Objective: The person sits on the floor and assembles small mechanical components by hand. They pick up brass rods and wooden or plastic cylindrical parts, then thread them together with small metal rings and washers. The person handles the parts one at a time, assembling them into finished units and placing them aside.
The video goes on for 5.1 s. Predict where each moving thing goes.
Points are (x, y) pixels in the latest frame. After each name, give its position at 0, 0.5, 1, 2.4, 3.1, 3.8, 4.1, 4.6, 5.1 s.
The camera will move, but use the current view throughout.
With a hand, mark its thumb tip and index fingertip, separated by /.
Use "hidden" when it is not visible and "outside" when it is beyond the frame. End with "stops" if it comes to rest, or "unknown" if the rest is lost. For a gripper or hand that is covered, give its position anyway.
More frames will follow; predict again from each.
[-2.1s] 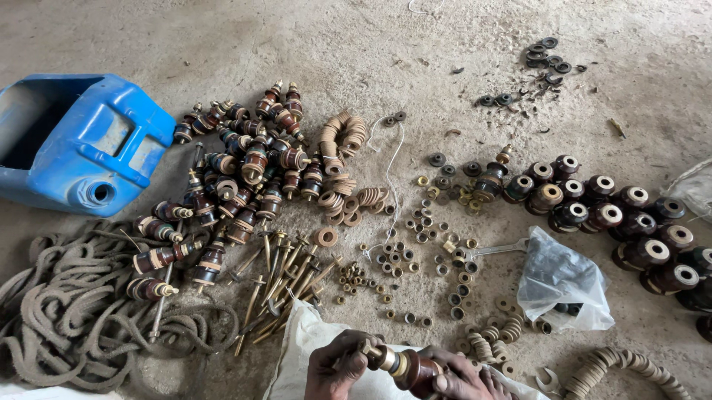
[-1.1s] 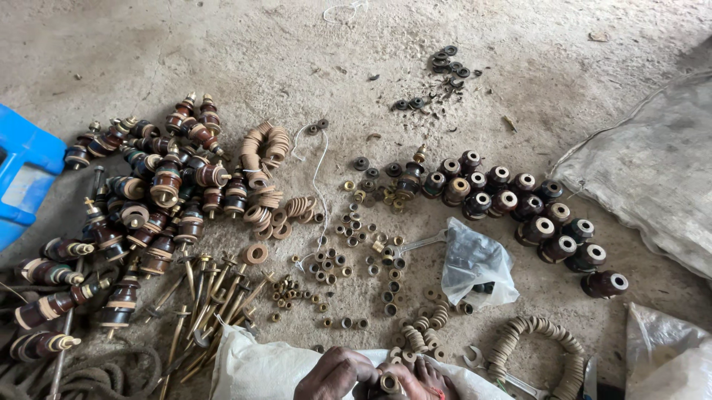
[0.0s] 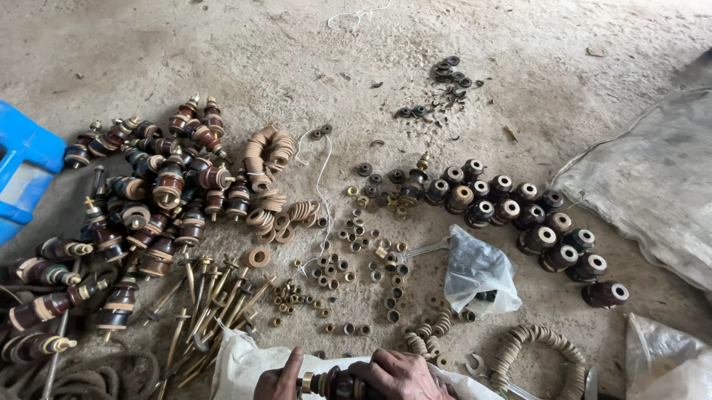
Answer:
assembled brown insulator with brass stud: (339, 384) (340, 378) (355, 382) (342, 384) (352, 350) (359, 368) (362, 349) (366, 334) (338, 371)
left hand: (294, 347)/(291, 380) (281, 340)/(288, 385) (310, 356)/(297, 377) (311, 363)/(306, 387) (287, 345)/(302, 386) (318, 374)/(307, 391) (295, 339)/(303, 385) (301, 339)/(314, 338) (310, 372)/(314, 355)
right hand: (365, 388)/(356, 367) (363, 368)/(362, 362) (378, 384)/(376, 368) (377, 395)/(384, 376) (392, 322)/(392, 341) (389, 335)/(381, 353) (400, 314)/(392, 340) (397, 331)/(399, 308) (372, 345)/(372, 333)

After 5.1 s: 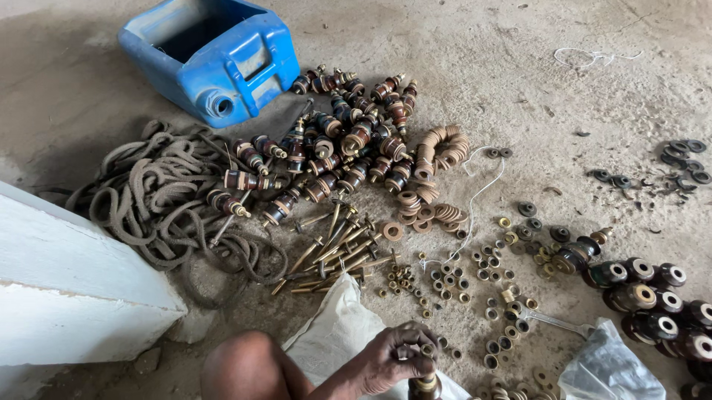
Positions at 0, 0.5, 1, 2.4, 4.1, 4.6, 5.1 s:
assembled brown insulator with brass stud: (424, 381) (438, 386) (443, 395) outside hidden hidden hidden
left hand: (427, 369)/(431, 356) (447, 396)/(453, 388) outside outside/(456, 394) unknown
right hand: (453, 380)/(456, 370) (440, 373)/(454, 373) (459, 392)/(462, 372) (463, 388)/(458, 371) outside/(499, 395) (460, 365)/(456, 365) outside

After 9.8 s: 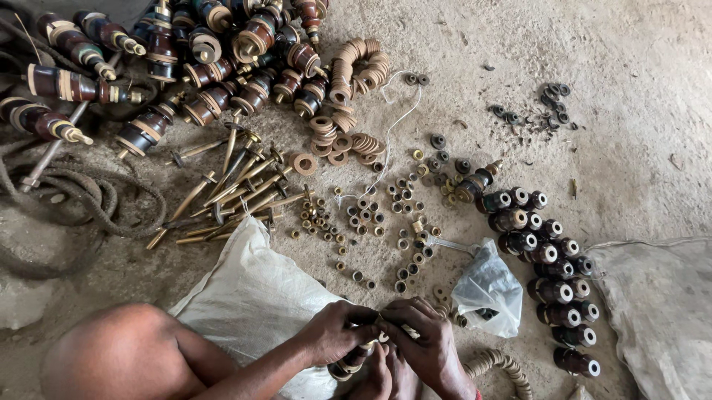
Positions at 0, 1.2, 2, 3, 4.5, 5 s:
assembled brown insulator with brass stud: (353, 357) (353, 361) (351, 361) (352, 364) (352, 362) (362, 373)
left hand: (381, 332)/(381, 335) (380, 336)/(381, 339) (380, 335)/(382, 335) (379, 337)/(377, 344) (377, 337)/(378, 337) (379, 362)/(389, 361)
right hand: (383, 326)/(386, 315) (383, 330)/(387, 319) (386, 331)/(387, 320) (380, 331)/(382, 321) (376, 329)/(382, 317) (397, 363)/(393, 336)

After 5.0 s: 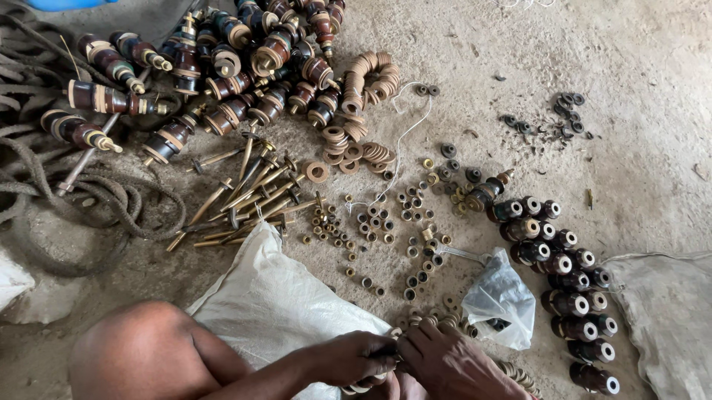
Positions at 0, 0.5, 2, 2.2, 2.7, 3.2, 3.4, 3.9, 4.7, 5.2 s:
assembled brown insulator with brass stud: (373, 376) (394, 375) (475, 329) (600, 355) hidden hidden hidden outside stops
flanged brass rod: (298, 207) (298, 207) (298, 207) (298, 207) (298, 207) (319, 201) (360, 219) (356, 321) (307, 227) (349, 233)
left hand: (389, 369)/(400, 368) (394, 384)/(400, 377) (413, 365)/(412, 359) (393, 318)/(390, 311) (281, 255)/(269, 253) (322, 195)/(305, 193) (357, 225)/(357, 204) (337, 303)/(329, 302) (293, 238)/(302, 265) (326, 238)/(329, 263)
right hand: (408, 369)/(403, 343) (420, 374)/(418, 364) (461, 353)/(462, 324) (549, 349)/(558, 346) (391, 356)/(395, 347) (520, 350)/(530, 344) (474, 317)/(468, 301) (416, 318)/(411, 318) (359, 201)/(357, 189) (390, 206)/(382, 202)

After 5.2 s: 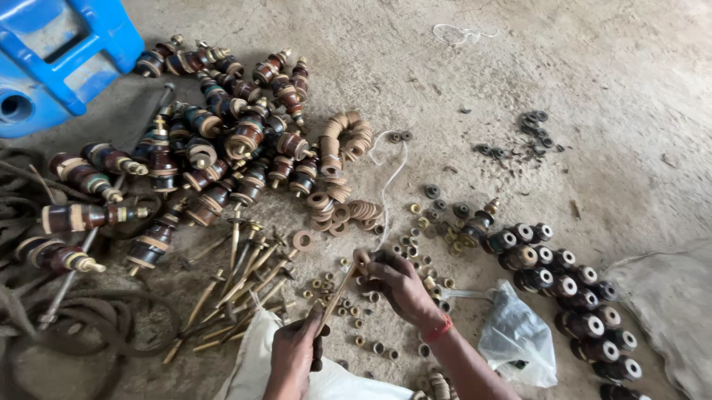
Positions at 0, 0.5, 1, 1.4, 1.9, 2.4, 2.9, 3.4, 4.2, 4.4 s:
flanged brass rod: (336, 298) (359, 361) (379, 360) (410, 365) (356, 386) (350, 319) (330, 331) (344, 312) (376, 341) (380, 351)
large brown ceramic insulator body: (626, 396) (626, 396) (622, 364) (613, 382) (467, 381) (387, 267) (380, 258) (406, 283) (487, 360) (442, 372)
small brown ceramic insulator collar: (607, 392) (607, 392) (601, 381) (596, 372) outside (349, 315) (318, 355) (309, 328) (327, 387) (327, 394)
tan cork washer: (362, 260) hidden hidden hidden outside (317, 353) hidden hidden hidden hidden
tan cork washer: hidden hidden hidden hidden hidden hidden hidden (347, 213) (347, 363) (346, 369)
left hand: (314, 310)/(324, 333) outside/(464, 384) outside (386, 368)/(383, 381) (325, 351)/(356, 369) (316, 335)/(331, 322) (313, 327)/(338, 322) (308, 318)/(328, 309) (317, 337)/(356, 331) (329, 344)/(358, 338)
right hand: (370, 263)/(362, 259) outside/(465, 336) (595, 357)/(625, 366) (601, 371)/(592, 361) (441, 392)/(450, 343) (378, 232)/(368, 243) (363, 237)/(356, 245) (350, 214)/(347, 201) (510, 289)/(475, 251) (451, 312)/(450, 268)

